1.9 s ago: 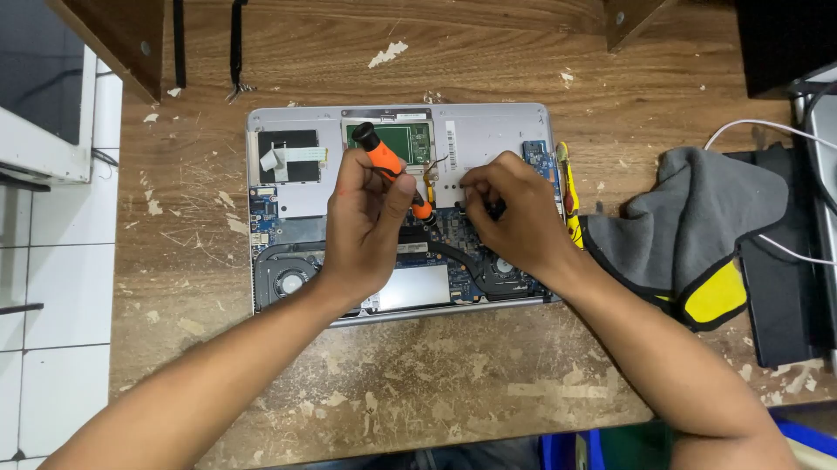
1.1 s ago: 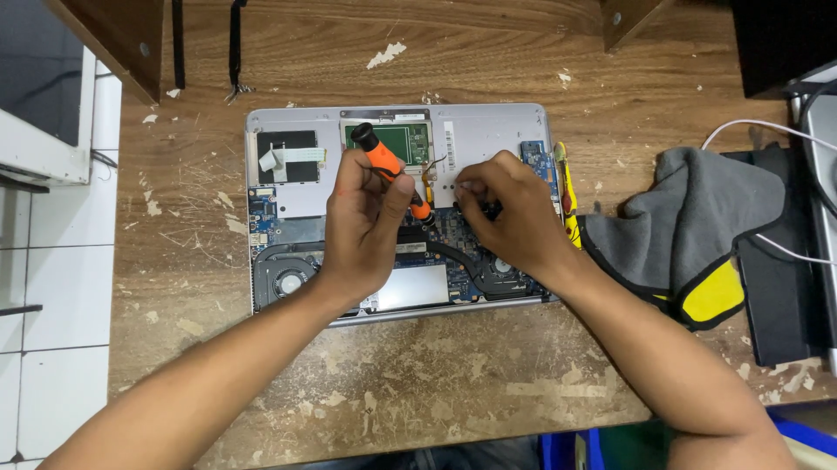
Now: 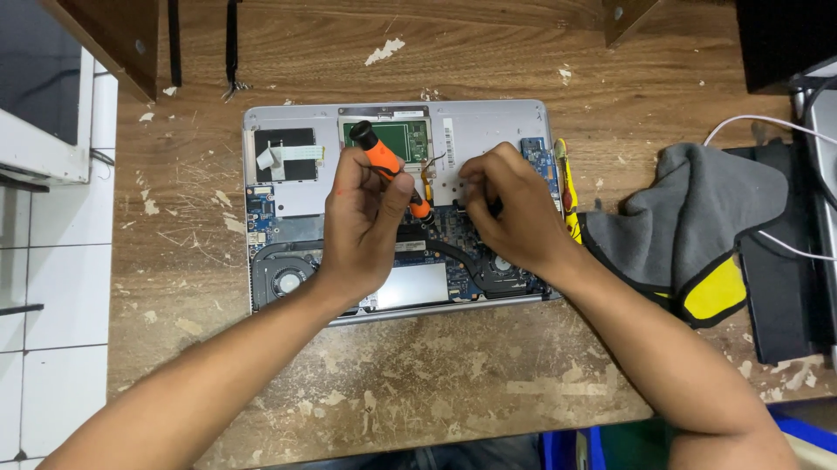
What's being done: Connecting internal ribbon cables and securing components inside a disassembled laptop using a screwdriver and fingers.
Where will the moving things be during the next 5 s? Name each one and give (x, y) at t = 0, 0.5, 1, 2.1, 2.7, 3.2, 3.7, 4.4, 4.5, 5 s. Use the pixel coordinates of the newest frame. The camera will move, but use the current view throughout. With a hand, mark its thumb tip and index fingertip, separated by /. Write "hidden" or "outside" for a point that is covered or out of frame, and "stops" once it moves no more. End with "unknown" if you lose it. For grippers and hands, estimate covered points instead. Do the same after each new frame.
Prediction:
orange and black screwdriver: (388, 164) (388, 164) (387, 165) (388, 165) (395, 167) (418, 184) (396, 181) (362, 172) (359, 175) (370, 184)
left hand: (402, 180)/(398, 168) (399, 178)/(398, 166) (401, 180)/(399, 168) (405, 178)/(400, 169) (398, 181)/(408, 167) (418, 194)/(434, 184) (407, 197)/(404, 165) (359, 186)/(387, 148) (355, 186)/(382, 152) (362, 198)/(394, 172)
right hand: (472, 187)/(458, 179) (470, 183)/(457, 178) (476, 184)/(467, 177) (478, 181)/(460, 177) (464, 214)/(443, 217) (425, 266)/(430, 243) (416, 265)/(404, 248) (421, 259)/(408, 235) stops

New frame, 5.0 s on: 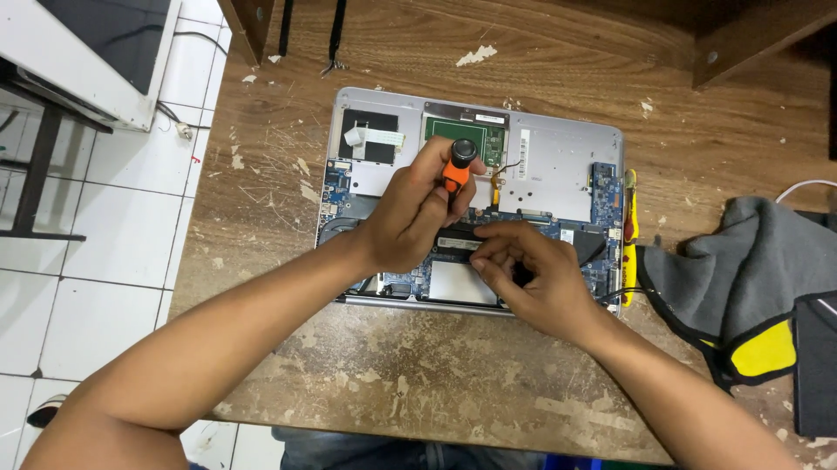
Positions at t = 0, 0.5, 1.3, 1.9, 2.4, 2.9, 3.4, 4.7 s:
orange and black screwdriver: (455, 178) (453, 186) (460, 181) (452, 189) (456, 194) (458, 197) (461, 207) (455, 202)
left hand: (445, 189)/(480, 170) (444, 196)/(477, 194) (455, 182)/(485, 126) (464, 179)/(482, 155) (483, 195)/(494, 170) (486, 199)/(470, 185) (465, 217)/(471, 204) (470, 218)/(459, 200)
right hand: (482, 258)/(476, 232) (482, 258)/(476, 230) (485, 259)/(484, 227) (475, 256)/(475, 227) (474, 253)/(475, 234) (477, 248)/(477, 235) (477, 247)/(478, 236) (444, 205)/(454, 211)

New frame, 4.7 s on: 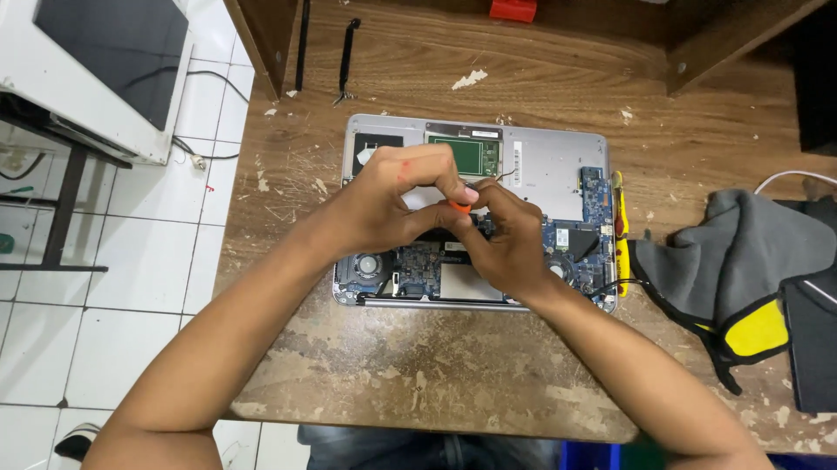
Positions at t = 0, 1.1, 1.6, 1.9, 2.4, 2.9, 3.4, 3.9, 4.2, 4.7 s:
left hand: (474, 220)/(462, 205) (477, 219)/(482, 188) (477, 219)/(484, 194) (484, 232)/(488, 193) (483, 227)/(485, 196) (480, 222)/(481, 194) (474, 239)/(497, 193) (469, 242)/(490, 187) stops
right hand: (449, 211)/(459, 216) (450, 224)/(453, 206) (461, 223)/(447, 211) (454, 225)/(449, 213) (451, 225)/(455, 211) (451, 226)/(452, 207) (451, 227)/(440, 212) (455, 227)/(441, 203) (455, 220)/(443, 187) (457, 223)/(444, 189)

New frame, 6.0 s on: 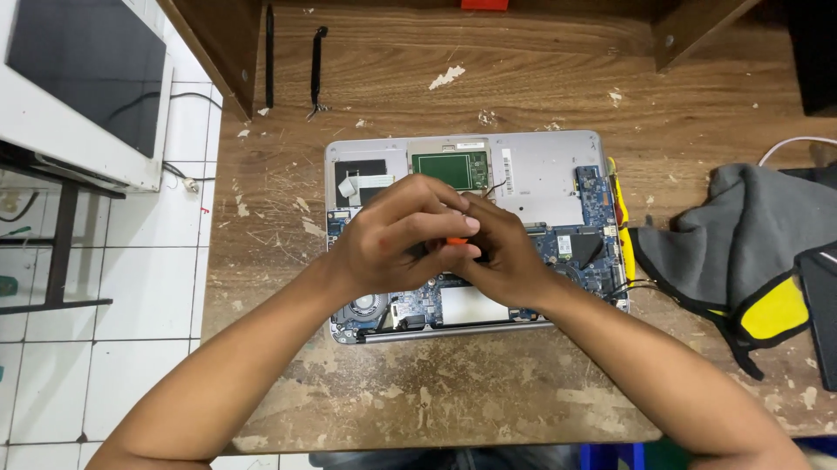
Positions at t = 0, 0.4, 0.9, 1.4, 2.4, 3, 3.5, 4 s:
left hand: (472, 247)/(475, 227) (475, 240)/(483, 220) (454, 252)/(477, 226) (454, 261)/(475, 225) (455, 260)/(476, 222) (455, 251)/(471, 212) stops
right hand: (445, 248)/(435, 228) (438, 253)/(421, 246) (450, 248)/(448, 222) (450, 246)/(442, 224) (446, 251)/(436, 227) (447, 249)/(438, 224) (443, 249)/(437, 216) (443, 248)/(439, 215)

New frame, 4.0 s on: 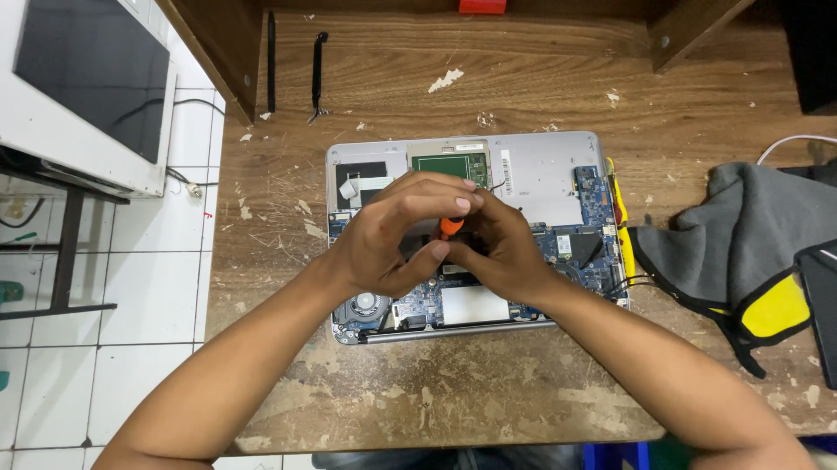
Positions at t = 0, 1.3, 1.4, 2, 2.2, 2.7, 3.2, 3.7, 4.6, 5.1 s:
left hand: (449, 247)/(470, 207) (469, 239)/(463, 212) (469, 239)/(465, 207) (468, 247)/(475, 210) (465, 245)/(474, 207) (458, 245)/(482, 207) (457, 246)/(480, 208) (455, 245)/(479, 210) (461, 233)/(476, 214) (457, 236)/(479, 216)
right hand: (442, 248)/(437, 216) (455, 239)/(442, 226) (461, 233)/(435, 228) (447, 244)/(434, 218) (456, 238)/(428, 219) (444, 243)/(447, 213) (446, 244)/(433, 212) (453, 243)/(433, 217) (446, 248)/(434, 233) (438, 248)/(429, 236)

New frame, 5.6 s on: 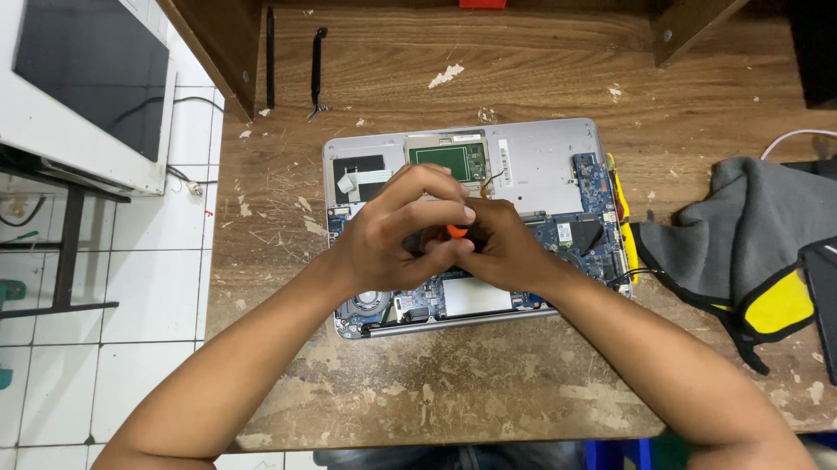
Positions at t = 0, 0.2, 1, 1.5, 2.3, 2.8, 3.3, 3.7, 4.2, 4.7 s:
left hand: (475, 244)/(476, 216) (463, 235)/(477, 218) (475, 236)/(472, 217) (475, 239)/(482, 221) (476, 245)/(471, 217) (471, 228)/(474, 205) (456, 226)/(475, 200) (476, 236)/(474, 207) (461, 244)/(473, 208) (459, 242)/(475, 205)
right hand: (438, 246)/(428, 236) (434, 246)/(424, 233) (432, 246)/(429, 237) (436, 246)/(428, 240) (432, 251)/(425, 237) (445, 238)/(436, 212) (447, 235)/(439, 207) (441, 239)/(430, 226) (451, 237)/(427, 224) (450, 234)/(429, 222)

